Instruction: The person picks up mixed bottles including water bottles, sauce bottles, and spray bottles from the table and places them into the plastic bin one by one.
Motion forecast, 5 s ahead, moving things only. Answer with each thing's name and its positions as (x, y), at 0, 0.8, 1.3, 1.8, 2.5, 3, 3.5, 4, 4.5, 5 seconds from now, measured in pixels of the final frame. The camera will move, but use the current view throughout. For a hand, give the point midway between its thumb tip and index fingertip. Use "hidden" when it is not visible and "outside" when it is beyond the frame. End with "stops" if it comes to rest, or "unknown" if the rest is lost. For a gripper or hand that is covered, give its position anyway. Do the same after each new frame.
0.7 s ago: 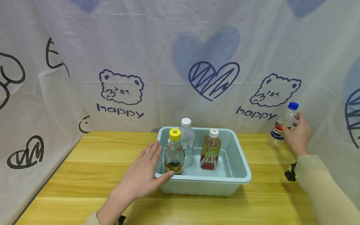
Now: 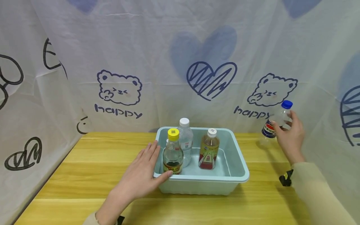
Pepsi bottle with blue cap: (276, 123) (264, 121) (261, 119) (266, 117) (269, 116) (255, 121) (235, 128) (217, 137) (205, 143) (201, 150)
right hand: (276, 115) (265, 114) (265, 114) (271, 113) (276, 113) (264, 118) (243, 123) (222, 129) (210, 135) (203, 141)

